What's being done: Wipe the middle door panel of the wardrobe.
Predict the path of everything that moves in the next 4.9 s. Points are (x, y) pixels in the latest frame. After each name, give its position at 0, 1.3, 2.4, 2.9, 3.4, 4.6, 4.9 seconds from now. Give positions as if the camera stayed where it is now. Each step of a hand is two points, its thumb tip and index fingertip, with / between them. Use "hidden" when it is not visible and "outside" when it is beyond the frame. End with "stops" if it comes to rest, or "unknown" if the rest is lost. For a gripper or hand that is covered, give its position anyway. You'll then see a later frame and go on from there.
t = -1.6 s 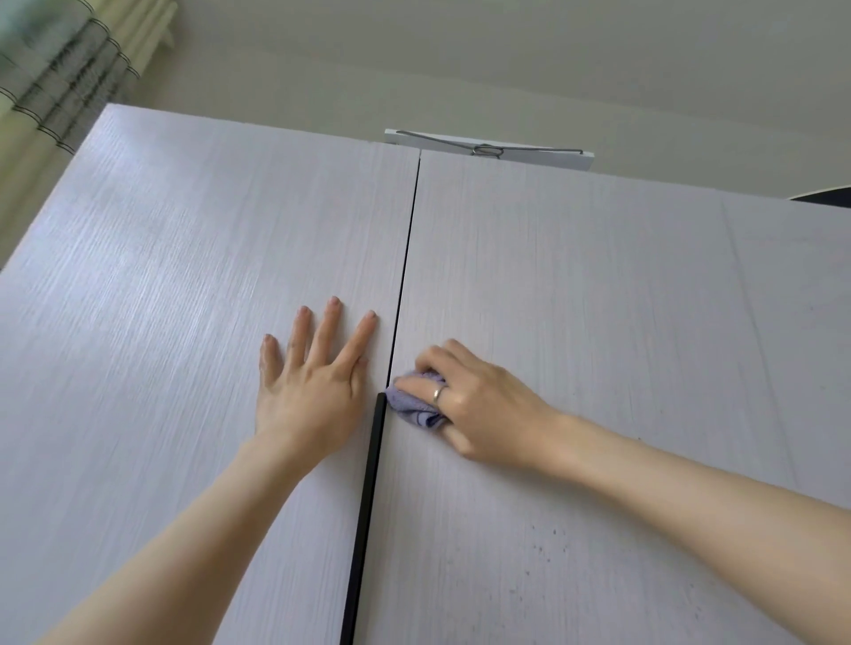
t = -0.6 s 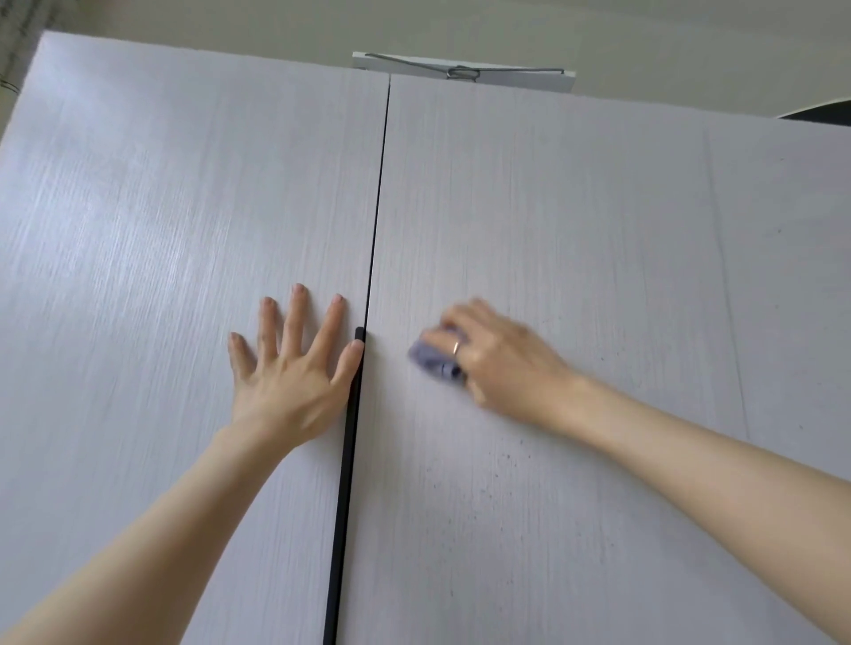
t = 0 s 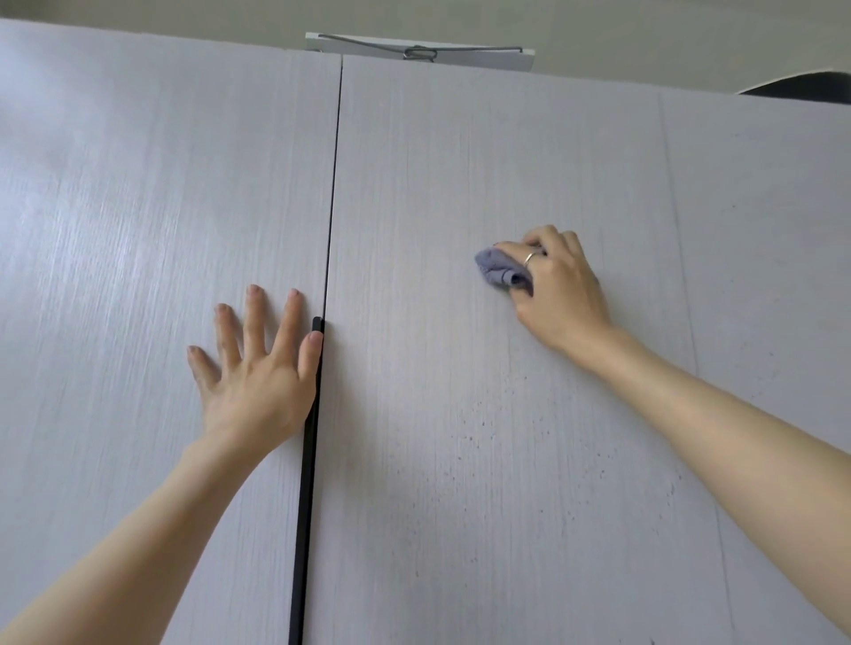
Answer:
purple cleaning cloth: (503, 267) (587, 374) (662, 359) (668, 488) (619, 473) (512, 420) (417, 560)
left hand: (309, 333)/(295, 290) (310, 340)/(297, 297) (307, 342)/(296, 301) (306, 390)/(299, 343) (307, 403)/(298, 356) (307, 411)/(300, 361) (307, 423)/(300, 371)
right hand: (516, 278)/(498, 247) (627, 373)/(581, 360) (683, 394)/(659, 351) (697, 524)/(661, 458) (638, 489)/(620, 449) (528, 432)/(513, 397) (429, 565)/(416, 522)

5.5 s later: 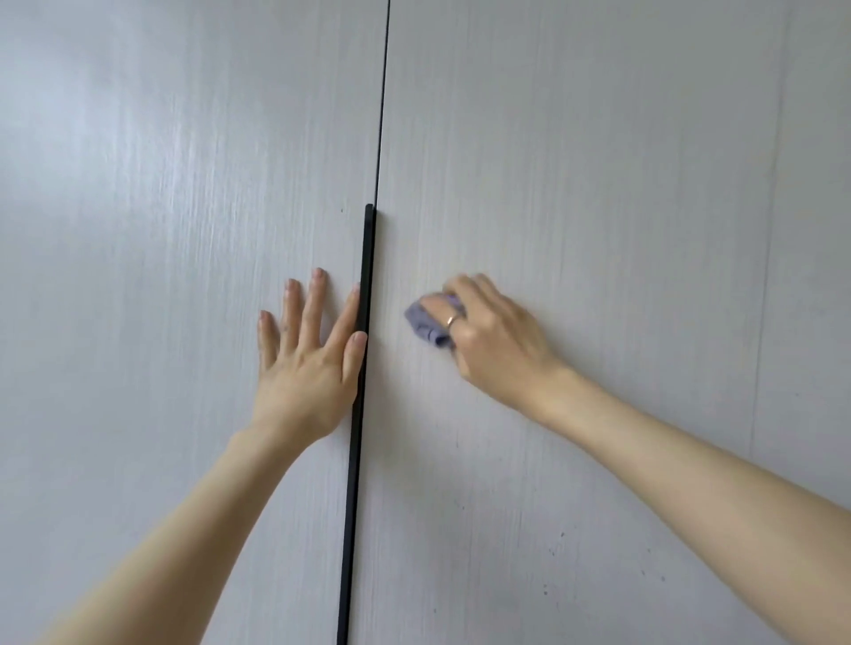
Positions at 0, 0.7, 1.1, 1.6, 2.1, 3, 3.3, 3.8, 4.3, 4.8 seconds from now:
purple cleaning cloth: (431, 321) (410, 326) (339, 131) (312, 268) (296, 273) (412, 430) (427, 486) (483, 476) (530, 525) (596, 493)
left hand: (357, 334)/(342, 278) (347, 368)/(344, 309) (314, 371)/(341, 339) (210, 389)/(235, 365) (148, 428)/(189, 385) (347, 530)/(352, 394) (339, 528)/(350, 393) (340, 513)/(353, 410) (344, 540)/(352, 429) (335, 535)/(344, 434)
right hand: (459, 320)/(442, 315) (423, 332)/(410, 309) (371, 130)/(338, 108) (351, 278)/(332, 257) (330, 293)/(310, 270) (420, 436)/(405, 407) (434, 484)/(420, 465) (492, 472)/(476, 446) (541, 522)/(514, 501) (619, 497)/(589, 475)

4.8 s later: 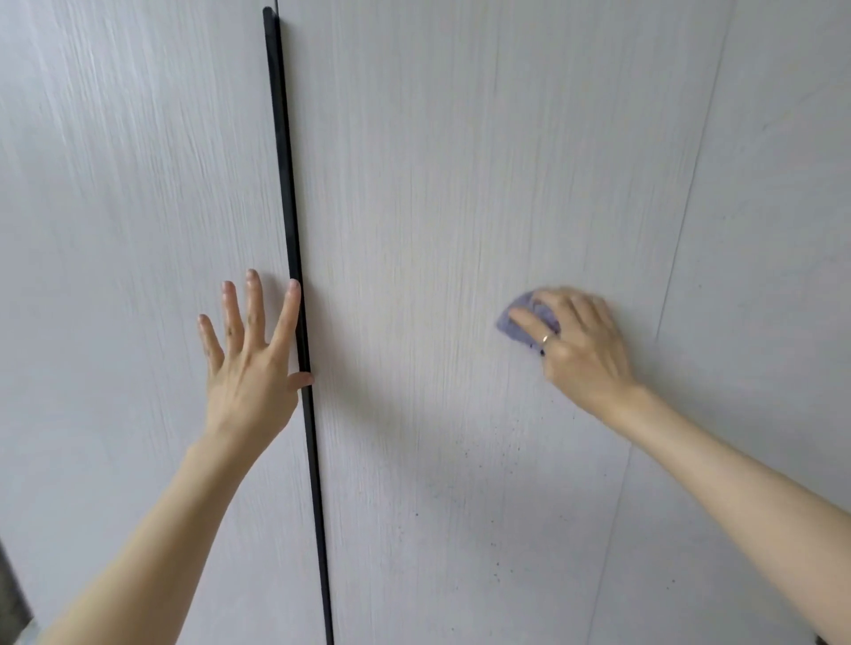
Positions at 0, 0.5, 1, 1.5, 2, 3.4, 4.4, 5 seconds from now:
purple cleaning cloth: (527, 321) (554, 363) (592, 406) (585, 469) (542, 468) (448, 395) (372, 381) (332, 432)
left hand: (297, 374)/(288, 281) (299, 374)/(288, 288) (301, 374)/(290, 303) (301, 385)/(291, 320) (304, 425)/(296, 365) (303, 445)/(298, 389) (305, 448)/(299, 392) (305, 448)/(297, 396)
right hand: (547, 322)/(521, 306) (574, 361)/(551, 351) (601, 411)/(581, 389) (592, 485)/(575, 448) (548, 478)/(529, 449) (446, 408)/(427, 382) (383, 383)/(366, 358) (341, 426)/(331, 409)

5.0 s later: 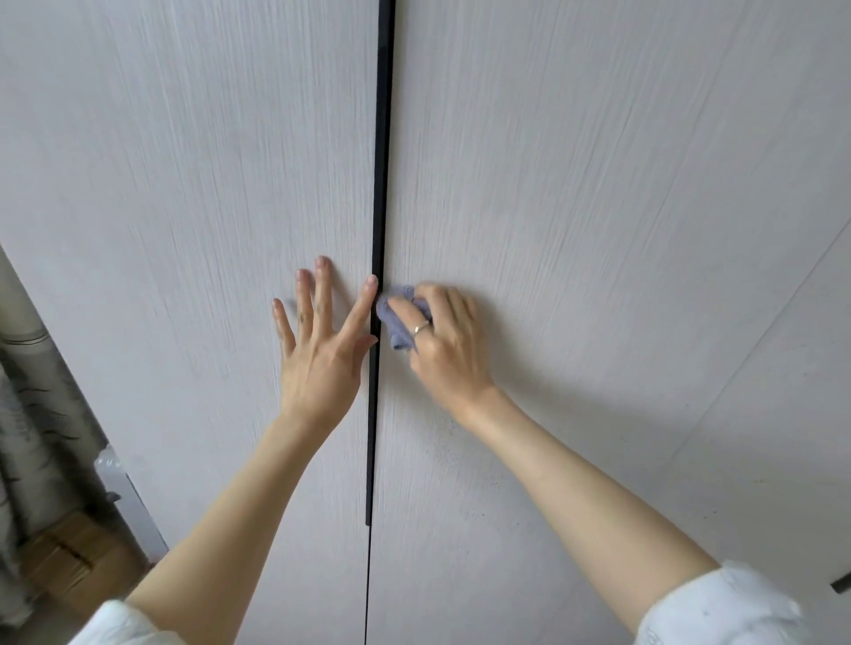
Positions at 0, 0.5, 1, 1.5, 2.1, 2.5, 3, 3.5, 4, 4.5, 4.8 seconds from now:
purple cleaning cloth: (400, 317) (430, 350) (488, 348) (502, 391) (569, 405) (630, 404) (692, 387) (629, 478) (588, 497) (567, 497) (560, 487)
left hand: (365, 330)/(364, 272) (365, 340)/(362, 280) (365, 362)/(364, 305) (365, 374)/(364, 321) (364, 379)/(360, 330) (362, 379)/(361, 332) (357, 384)/(363, 333) stops
right hand: (411, 311)/(400, 291) (444, 352)/(427, 328) (497, 350)/(481, 325) (517, 393)/(492, 372) (571, 432)/(560, 390) (634, 433)/(629, 389) (705, 415)/(700, 377) (627, 499)/(633, 471) (587, 498)/(595, 485) (561, 502)/(565, 493) (565, 484)/(564, 486)

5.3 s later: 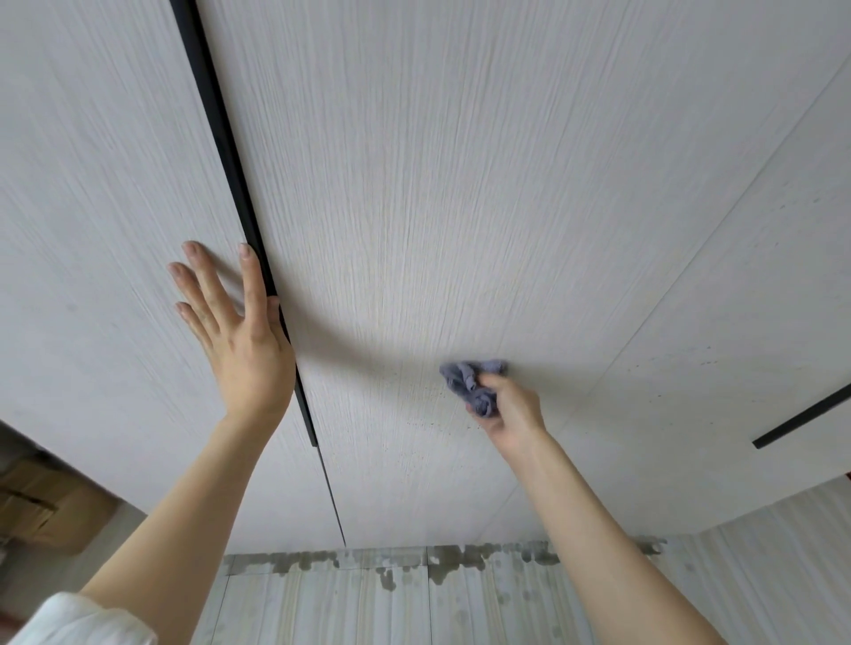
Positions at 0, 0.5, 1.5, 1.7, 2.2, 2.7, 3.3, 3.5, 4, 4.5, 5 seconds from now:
purple cleaning cloth: (472, 383) (450, 361) (380, 370) (371, 388) (342, 356) (311, 369) (170, 157) outside (169, 327) (228, 392) (361, 364)
left hand: (251, 302)/(241, 241) (253, 301)/(242, 242) (256, 299)/(241, 246) (259, 299)/(241, 246) (263, 308)/(244, 252) (242, 343)/(248, 266) (119, 340)/(170, 282) (31, 306)/(52, 234) outside (23, 432)/(29, 374) (264, 435)/(246, 375)
right hand: (470, 384)/(471, 377) (446, 360)/(445, 354) (378, 374)/(378, 365) (364, 391)/(364, 380) (332, 354)/(333, 344) (307, 370)/(311, 355) (220, 196)/(169, 134) outside (182, 318)/(176, 320) (266, 396)/(234, 398) (401, 368)/(360, 350)

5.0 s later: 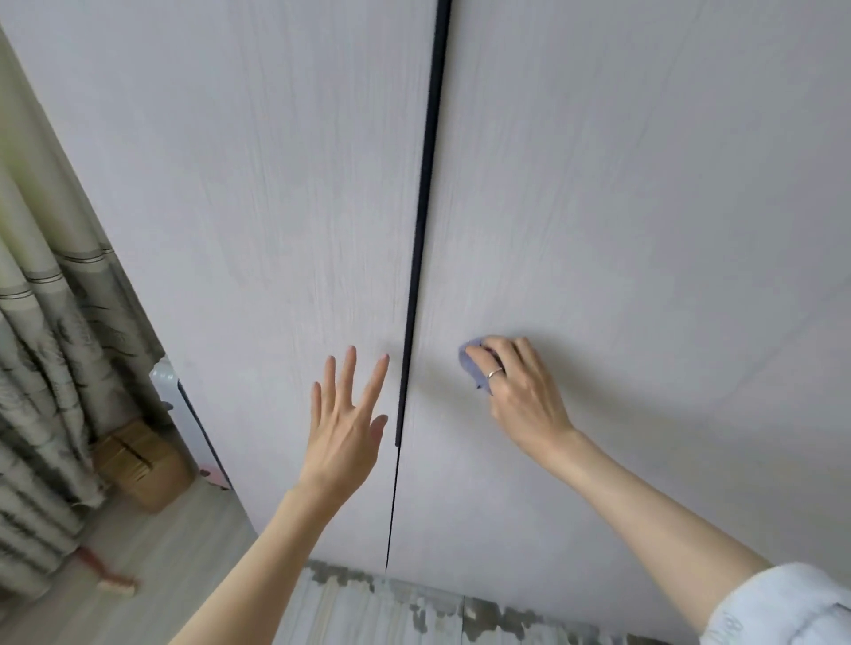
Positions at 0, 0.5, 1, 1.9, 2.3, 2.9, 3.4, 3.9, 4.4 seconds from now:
purple cleaning cloth: (475, 364) (443, 397) (419, 436) (484, 410) (507, 431) (528, 428) (568, 460) (604, 465) (619, 466)
left hand: (380, 412)/(385, 354) (409, 435)/(406, 387) (399, 439)/(397, 395) (404, 436)/(393, 408) (403, 434)/(394, 408) (403, 434)/(392, 408) (398, 431)/(394, 402) stops
right hand: (508, 375)/(476, 351) (456, 400)/(448, 381) (434, 443)/(422, 432) (506, 425)/(488, 407) (528, 445)/(510, 431) (548, 444)/(533, 422) (587, 475)/(571, 448) (617, 479)/(605, 461) (625, 485)/(620, 466)

